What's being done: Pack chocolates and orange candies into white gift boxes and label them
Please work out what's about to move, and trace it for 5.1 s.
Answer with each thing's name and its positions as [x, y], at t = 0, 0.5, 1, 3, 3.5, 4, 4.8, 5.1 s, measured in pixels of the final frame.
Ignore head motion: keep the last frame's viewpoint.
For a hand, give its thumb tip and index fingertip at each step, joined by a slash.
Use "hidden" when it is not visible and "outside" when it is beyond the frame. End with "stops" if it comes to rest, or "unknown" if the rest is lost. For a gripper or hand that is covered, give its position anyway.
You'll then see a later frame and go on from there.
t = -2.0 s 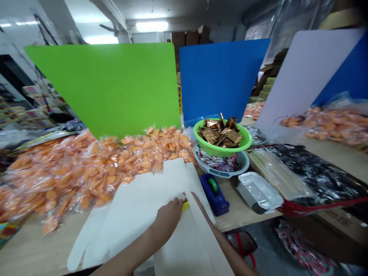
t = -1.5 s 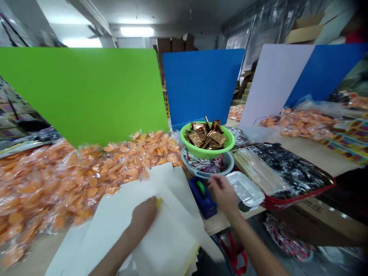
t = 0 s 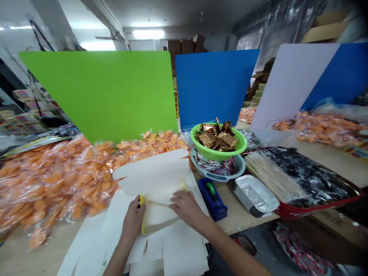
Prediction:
wrapped wooden skewer: [158, 203] [166, 204] stops
gold chocolate packet: hidden hidden hidden hidden [236, 133] [242, 154] [252, 191] [253, 191]
right hand: [177, 199]/[174, 202] [222, 172]/[224, 170] [218, 166]/[216, 164] [240, 143]/[240, 141] [238, 136]/[240, 136] unknown

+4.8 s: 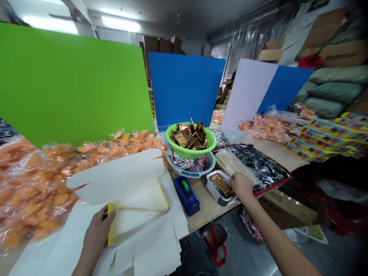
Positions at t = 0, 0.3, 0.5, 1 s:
silver foil tray: [221, 186] [222, 185] [223, 185] [225, 179]
gold chocolate packet: [221, 185] [222, 185] [222, 184] [225, 178]
right hand: [232, 179]/[232, 179] [232, 178]/[233, 179] [232, 176]/[233, 178] [237, 174]/[234, 172]

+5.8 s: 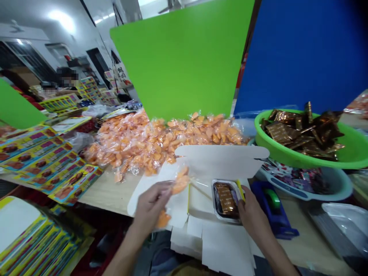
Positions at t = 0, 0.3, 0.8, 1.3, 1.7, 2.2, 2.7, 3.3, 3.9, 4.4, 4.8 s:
white gift box with yellow printed exterior: [214, 193] [214, 193] [217, 193] [215, 191] [216, 200] [215, 209] [215, 205] [203, 186] [203, 185] [205, 188] [205, 188]
clear bag of orange candies: [175, 192] [200, 200] [208, 205] [208, 205] [208, 205] hidden hidden hidden hidden hidden hidden
left hand: [167, 191]/[170, 190] [189, 185]/[183, 172] [180, 169]/[162, 157] [191, 175]/[187, 162] [195, 196]/[193, 179] [190, 217]/[200, 200] [194, 221]/[200, 202] [187, 187]/[186, 180] [187, 187]/[187, 179] [171, 174]/[172, 170] [177, 168]/[171, 186]
right hand: [240, 198]/[239, 185] [240, 198]/[238, 186] [251, 186]/[256, 175] [248, 176]/[243, 170] [246, 200]/[239, 186] [242, 227]/[239, 205] [242, 214]/[235, 201] [239, 166]/[232, 166] [235, 176]/[225, 168] [227, 191]/[226, 175] [227, 190]/[226, 174]

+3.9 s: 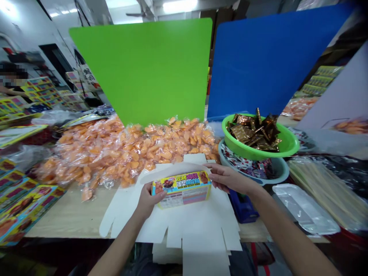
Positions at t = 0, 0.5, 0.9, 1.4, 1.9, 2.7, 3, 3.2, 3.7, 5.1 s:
white gift box with yellow printed exterior: [182, 189] [184, 191] [184, 192] [184, 191] [182, 191] [191, 190] [191, 183] [190, 184] [190, 184] [192, 176]
piece of clear tape: hidden hidden hidden hidden hidden hidden hidden hidden [253, 209] [199, 177]
left hand: [166, 194]/[166, 186] [148, 183]/[149, 178] [154, 176]/[148, 195] [155, 191]/[159, 194] [160, 187]/[161, 186] [177, 198]/[188, 188] [181, 191]/[191, 184] [183, 190]/[191, 182] [184, 189]/[191, 182] [188, 187]/[192, 180]
right hand: [207, 176]/[200, 169] [203, 191]/[202, 176] [202, 190]/[201, 175] [203, 190]/[203, 177] [202, 179]/[204, 177] [204, 190]/[198, 181] [242, 187]/[238, 183] [250, 204]/[251, 206] [256, 208]/[257, 215] [201, 174]/[208, 177]

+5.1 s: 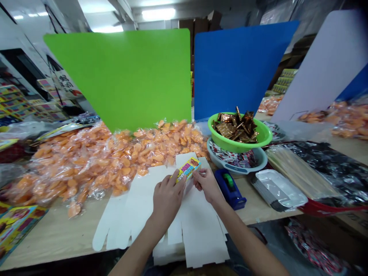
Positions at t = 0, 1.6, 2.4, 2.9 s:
white gift box with yellow printed exterior: [185, 174] [181, 183] [181, 183] [4, 212]
left hand: [183, 185]/[186, 177] [172, 196]/[172, 189] [177, 204]/[173, 194] outside
right hand: [193, 171]/[200, 173] [220, 205]/[221, 192] [178, 202]/[188, 197] unknown

